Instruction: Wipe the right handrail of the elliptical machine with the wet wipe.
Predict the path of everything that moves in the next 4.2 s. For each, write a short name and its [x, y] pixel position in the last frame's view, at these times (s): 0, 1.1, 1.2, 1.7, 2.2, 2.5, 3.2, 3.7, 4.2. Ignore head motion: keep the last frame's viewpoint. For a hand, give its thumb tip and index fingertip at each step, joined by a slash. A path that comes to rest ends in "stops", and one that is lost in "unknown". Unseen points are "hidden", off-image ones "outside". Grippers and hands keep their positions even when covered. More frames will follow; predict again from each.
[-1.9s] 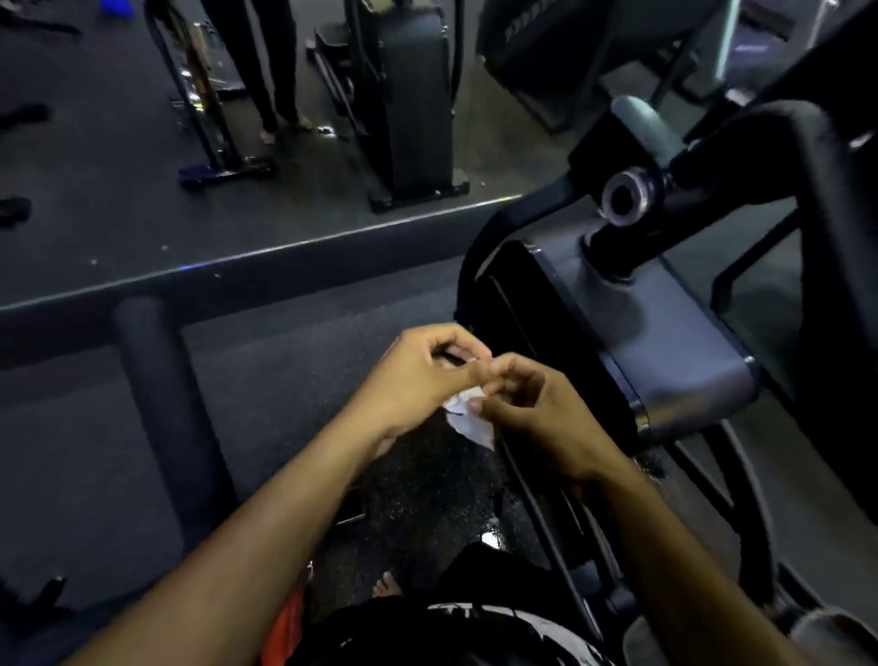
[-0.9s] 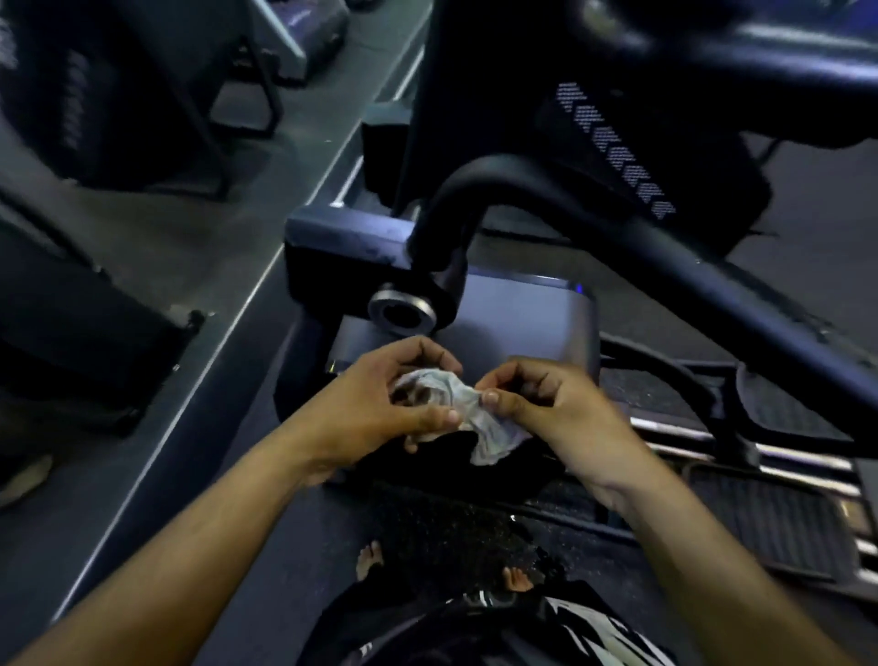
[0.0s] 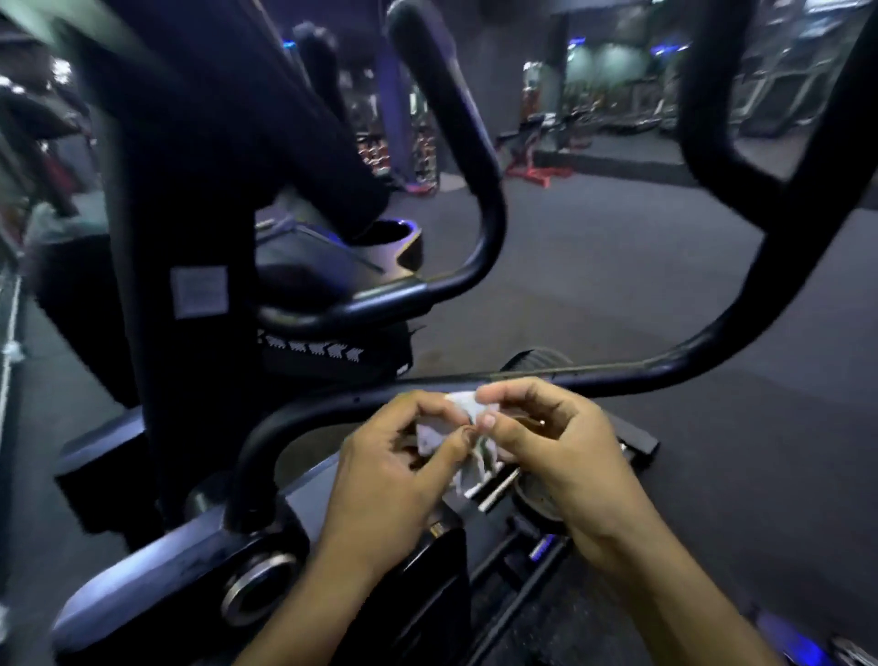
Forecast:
white wet wipe: [466, 437] outside outside outside outside outside outside outside outside
left hand: [484, 422]/[473, 419] outside outside outside outside outside outside outside outside
right hand: [486, 416]/[485, 398] outside outside outside outside outside outside outside outside

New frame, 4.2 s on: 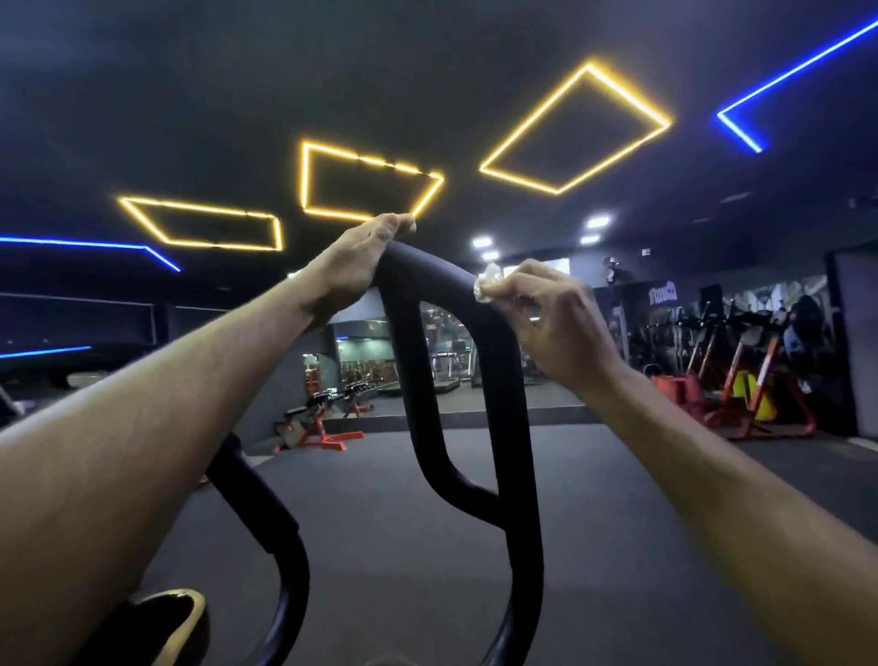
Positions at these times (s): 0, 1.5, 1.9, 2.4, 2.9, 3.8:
white wet wipe: [487, 283] hidden [399, 296] [393, 296] [404, 305] [386, 323]
left hand: [392, 218]/[415, 228] [359, 185]/[404, 220] [354, 180]/[411, 219] [355, 185]/[410, 222] [355, 186]/[410, 221] [382, 225]/[412, 235]
right hand: [496, 308]/[489, 299] [388, 275]/[396, 291] [411, 326]/[402, 296] [403, 311]/[403, 297] [418, 317]/[416, 313] [404, 327]/[400, 327]

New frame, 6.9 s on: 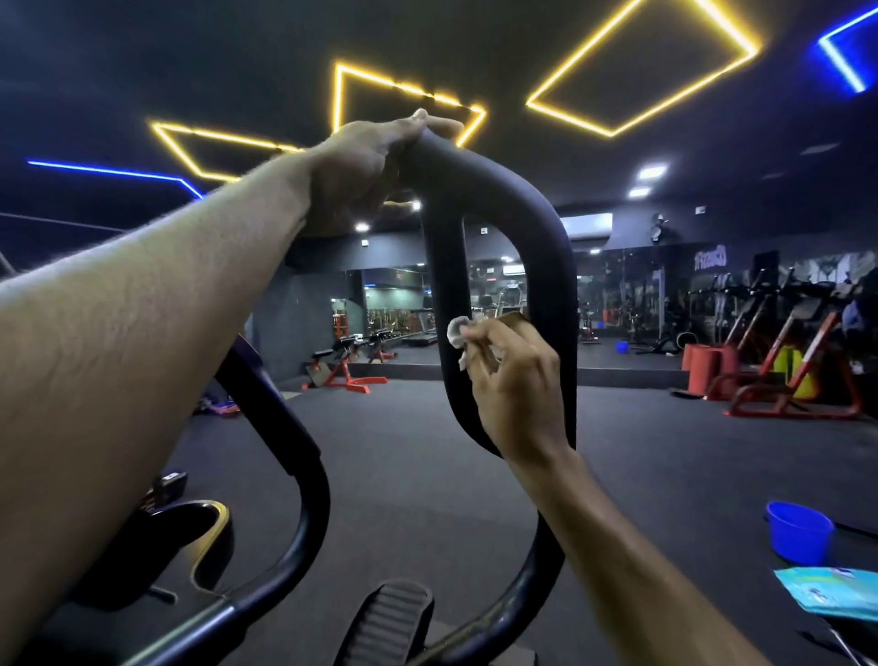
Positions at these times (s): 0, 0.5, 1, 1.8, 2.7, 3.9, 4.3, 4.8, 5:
white wet wipe: [461, 335] [474, 350] [466, 340] [448, 298] [425, 364] hidden [470, 355] [497, 444] [485, 388]
right hand: [480, 339]/[468, 329] [484, 361]/[470, 363] [477, 335]/[470, 343] [463, 301]/[456, 293] [442, 387]/[455, 390] [452, 410]/[442, 408] [482, 355]/[480, 338] [517, 438]/[506, 438] [500, 388]/[497, 394]

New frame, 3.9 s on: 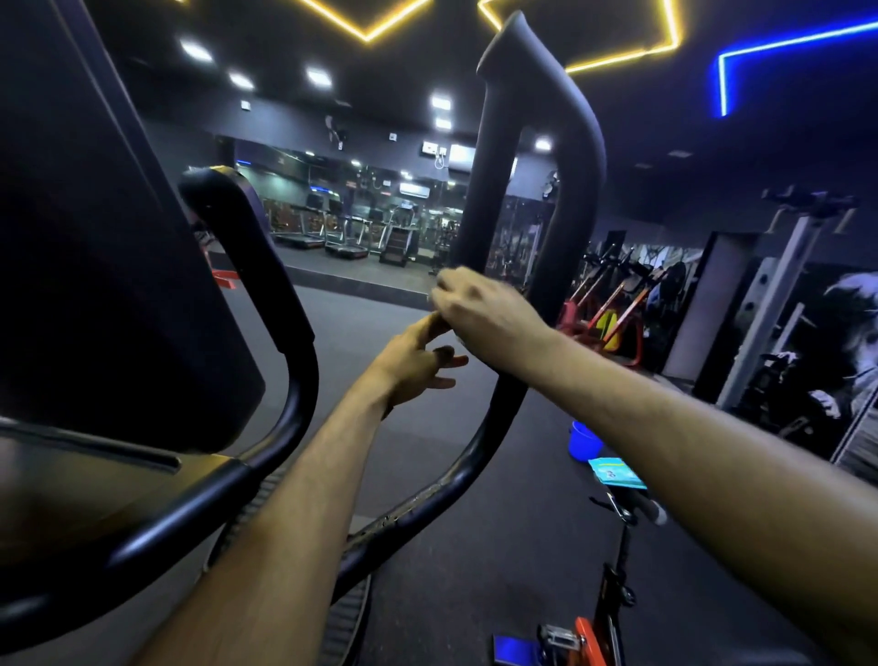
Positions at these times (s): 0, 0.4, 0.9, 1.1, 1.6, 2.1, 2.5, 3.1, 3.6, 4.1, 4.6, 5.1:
white wet wipe: hidden [492, 265] [483, 347] [486, 298] [493, 366] [488, 356] [496, 350] [509, 339] [521, 330] [529, 356] [573, 257] [603, 196]
left hand: [441, 356]/[459, 315] [448, 370]/[467, 323] [451, 376]/[472, 326] [452, 373]/[470, 325] [451, 380]/[471, 327] [468, 393]/[470, 338] [439, 393]/[453, 358] [447, 383]/[450, 346] [472, 424]/[498, 373] [480, 423]/[504, 378] [485, 323]/[486, 274] [487, 348]/[510, 301]
right hand: [455, 312]/[444, 309] [504, 267]/[505, 251] [503, 343]/[492, 343] [502, 299]/[494, 305] [504, 363]/[497, 361] [499, 361]/[503, 364] [450, 305]/[465, 316] [502, 392]/[505, 395] [532, 345]/[523, 339] [537, 360]/[533, 356] [581, 273]/[574, 267] [614, 199]/[607, 194]

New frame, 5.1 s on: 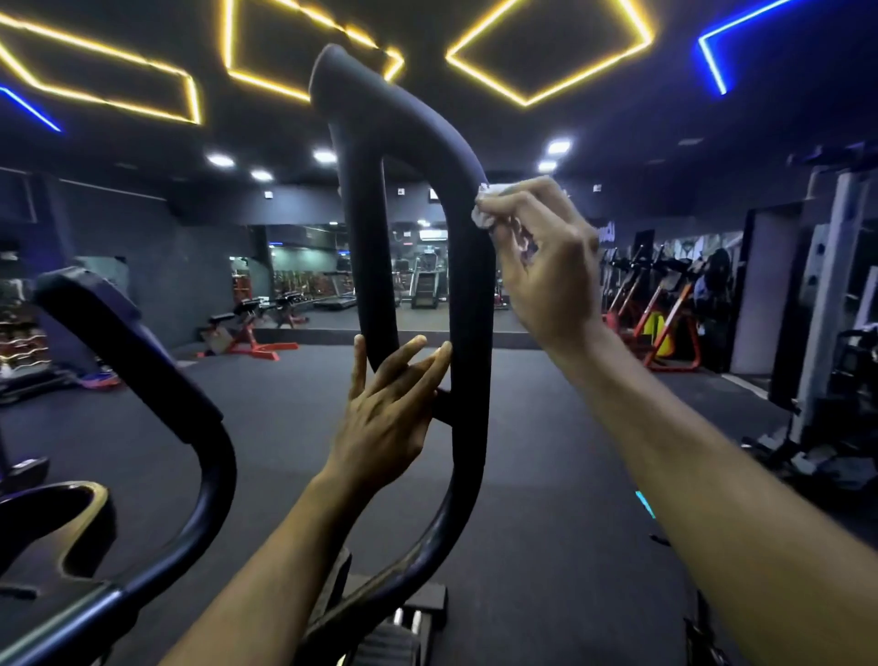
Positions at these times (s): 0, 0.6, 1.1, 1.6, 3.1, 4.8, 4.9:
white wet wipe: [487, 209] [489, 239] [440, 255] [418, 297] [459, 403] [500, 433] [495, 410]
left hand: [425, 398]/[435, 342] [422, 399]/[436, 347] [429, 399]/[433, 371] [427, 398]/[423, 363] [418, 410]/[428, 380] [411, 416]/[433, 380] [412, 417]/[439, 383]
right hand: [499, 209]/[491, 206] [497, 246]/[490, 239] [460, 267]/[451, 264] [450, 319]/[439, 319] [474, 412]/[474, 407] [507, 433]/[508, 422] [503, 408]/[504, 404]

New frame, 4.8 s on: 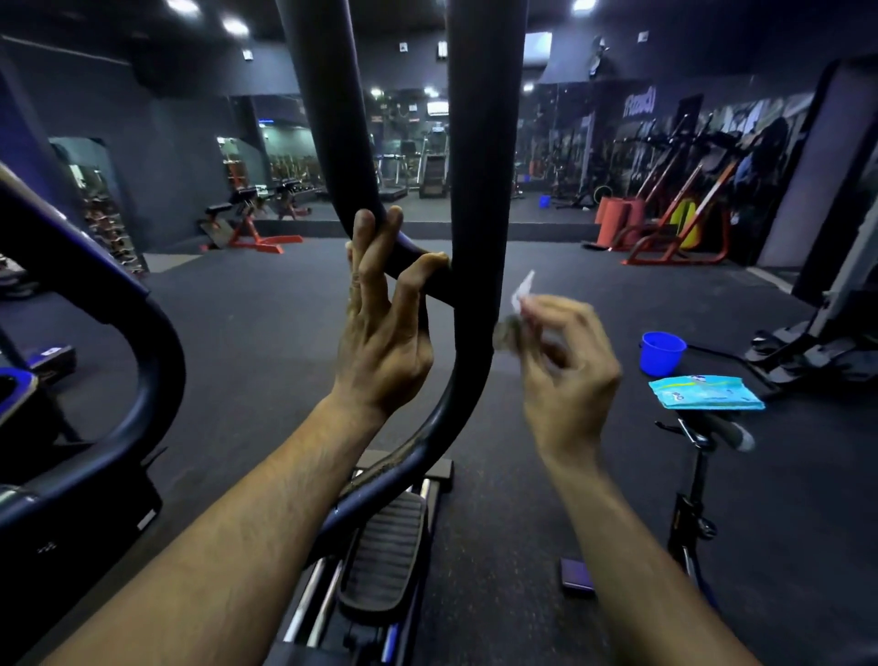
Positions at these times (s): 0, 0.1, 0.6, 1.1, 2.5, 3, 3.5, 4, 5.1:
white wet wipe: [514, 316] [509, 285] [487, 303] [452, 341] [424, 246] [521, 268] hidden hidden hidden
left hand: [401, 296]/[428, 246] [403, 297]/[435, 250] [400, 295]/[432, 250] [405, 296]/[420, 247] [375, 304]/[389, 214] [395, 312]/[421, 232] [397, 318]/[425, 238] [395, 317]/[426, 239] [389, 327]/[425, 251]
right hand: [523, 315]/[525, 301] [520, 283]/[522, 277] [504, 309]/[495, 288] [458, 341]/[456, 339] [451, 255]/[434, 247] [535, 280]/[525, 254] [482, 301]/[458, 310] [511, 314]/[452, 334] [482, 408]/[405, 423]

